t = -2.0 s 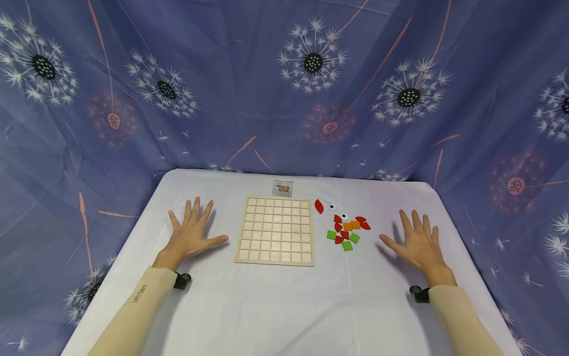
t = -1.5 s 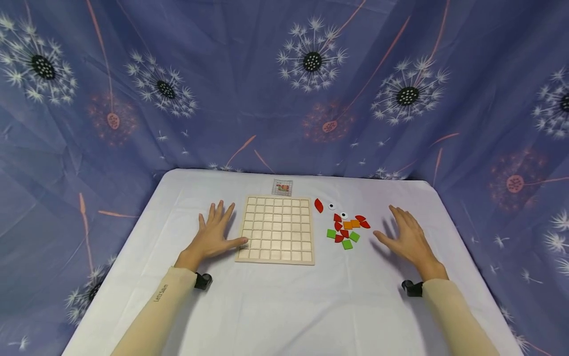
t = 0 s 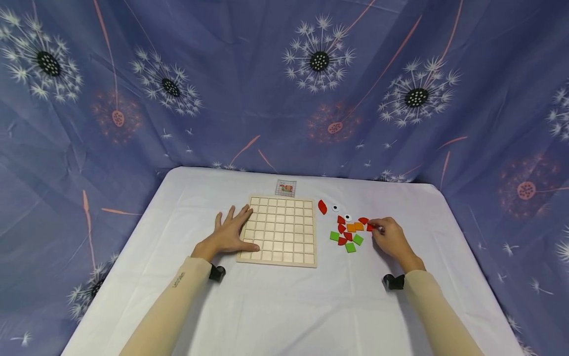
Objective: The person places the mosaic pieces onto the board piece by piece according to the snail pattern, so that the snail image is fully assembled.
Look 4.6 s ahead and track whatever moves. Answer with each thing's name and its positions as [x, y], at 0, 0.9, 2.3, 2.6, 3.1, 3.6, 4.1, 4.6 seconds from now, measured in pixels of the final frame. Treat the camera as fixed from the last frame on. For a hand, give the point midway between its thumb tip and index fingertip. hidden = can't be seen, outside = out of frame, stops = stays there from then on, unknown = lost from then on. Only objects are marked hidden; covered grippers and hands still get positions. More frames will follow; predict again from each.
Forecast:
red quarter-circle mosaic piece: [370, 227] [372, 229] [311, 211] [303, 215] [298, 218] stops
right hand: [374, 228] [374, 230] [309, 213] [301, 218] [296, 220] [296, 221] [297, 219] [321, 220]

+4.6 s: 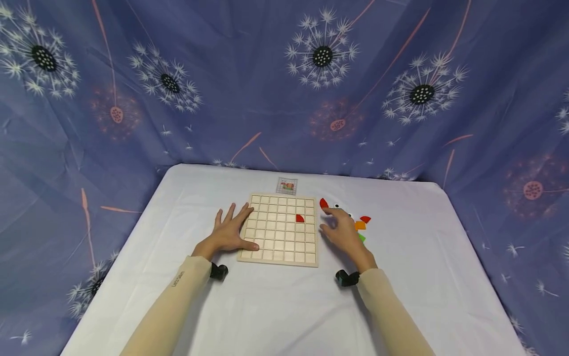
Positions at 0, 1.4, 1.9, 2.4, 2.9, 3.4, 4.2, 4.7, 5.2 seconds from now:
red quarter-circle mosaic piece: [365, 220] [365, 225] [365, 227] [363, 222] [337, 220] [311, 223] [301, 227] stops
right hand: [323, 219] [370, 225] [367, 229] [367, 224] [338, 222] [311, 226] [301, 228] [301, 229] [309, 225]

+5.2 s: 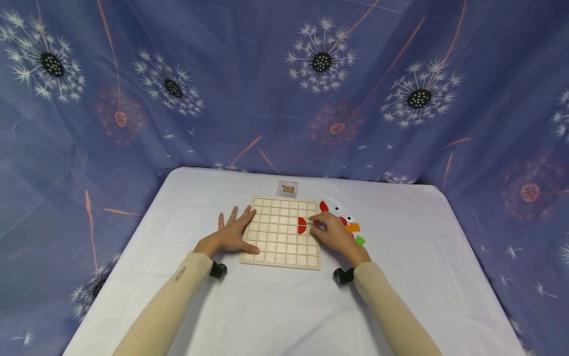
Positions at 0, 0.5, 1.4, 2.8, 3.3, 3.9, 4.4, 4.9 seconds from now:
orange square mosaic piece: [355, 227] [355, 228] [354, 228] [331, 220] [308, 218] [296, 219] stops
right hand: [309, 227] [331, 222] [358, 228] [330, 222] [307, 220] [294, 221] stops

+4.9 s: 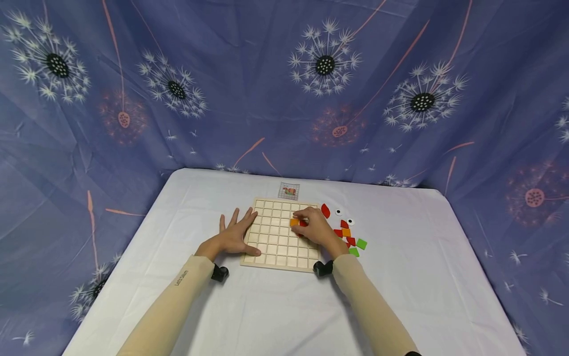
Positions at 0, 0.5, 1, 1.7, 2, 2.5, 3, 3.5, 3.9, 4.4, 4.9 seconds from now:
orange square mosaic piece: [347, 232] [347, 232] [347, 232] [346, 232] [346, 232] [346, 230] [338, 226] [317, 224] [304, 225] [294, 231] [294, 231]
right hand: [292, 223] [309, 225] [340, 226] [348, 232] [348, 233] [347, 231] [338, 227] [317, 226] [302, 228] [293, 231] [292, 232]

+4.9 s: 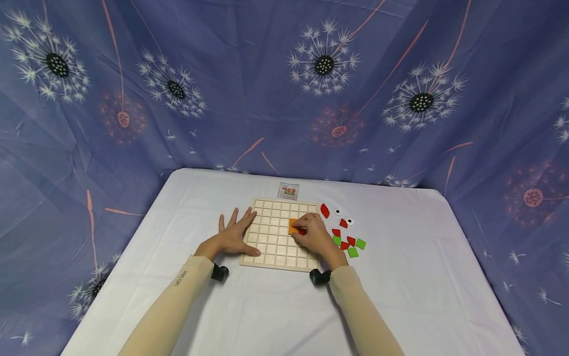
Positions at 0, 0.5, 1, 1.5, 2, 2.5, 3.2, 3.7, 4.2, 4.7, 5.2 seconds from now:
red quarter-circle mosaic piece: [325, 214] [325, 214] [325, 214] [325, 214] [325, 214] [325, 214] [330, 215] [329, 216] [322, 215] [304, 218] [290, 219]
right hand: [291, 232] [291, 232] [292, 233] [296, 229] [317, 216] [326, 213] [330, 215] [329, 218] [323, 217] [303, 219] [288, 220]

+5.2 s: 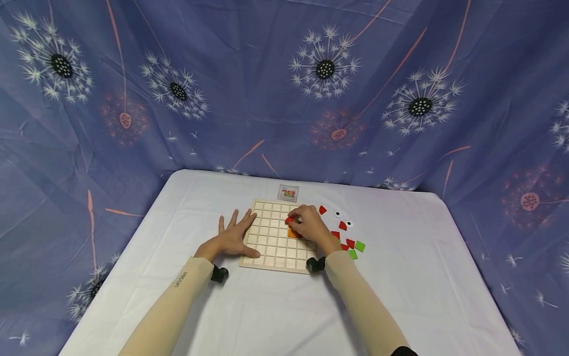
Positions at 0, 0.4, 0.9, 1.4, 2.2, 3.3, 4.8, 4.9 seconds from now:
green square mosaic piece: [336, 243] [336, 243] [336, 243] [336, 243] [336, 243] [336, 243] [326, 249] [326, 249]
right hand: [288, 222] [282, 224] [281, 226] [282, 225] [292, 224] [341, 234] [328, 234] [326, 233]

